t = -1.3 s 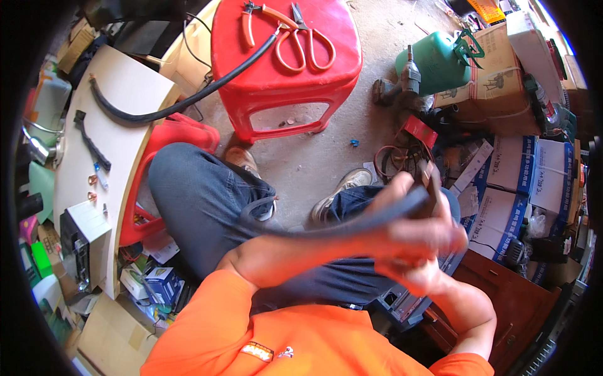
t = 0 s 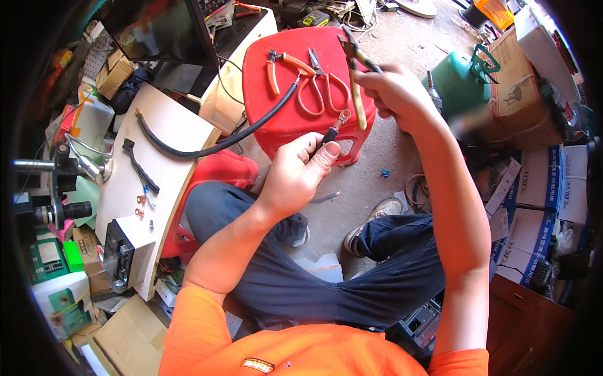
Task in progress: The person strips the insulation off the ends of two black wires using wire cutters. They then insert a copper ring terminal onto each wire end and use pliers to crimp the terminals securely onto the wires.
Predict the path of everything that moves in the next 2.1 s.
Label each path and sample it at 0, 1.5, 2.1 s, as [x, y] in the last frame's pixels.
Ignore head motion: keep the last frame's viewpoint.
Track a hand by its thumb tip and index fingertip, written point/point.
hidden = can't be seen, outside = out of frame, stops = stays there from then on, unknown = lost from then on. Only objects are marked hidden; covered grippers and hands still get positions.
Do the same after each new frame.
thick black wire with copper ring terminal: [325, 142] [373, 107] [390, 127]
thick black wire with stripped ends: [217, 148] [221, 145] [180, 137]
pliers with yellow and black handles: [356, 64] [327, 61] [327, 61]
left hand: [336, 145]/[338, 156] [164, 132]/[146, 137] [109, 76]/[111, 87]
right hand: [359, 78]/[367, 91] [366, 167]/[371, 186] [368, 145]/[365, 165]

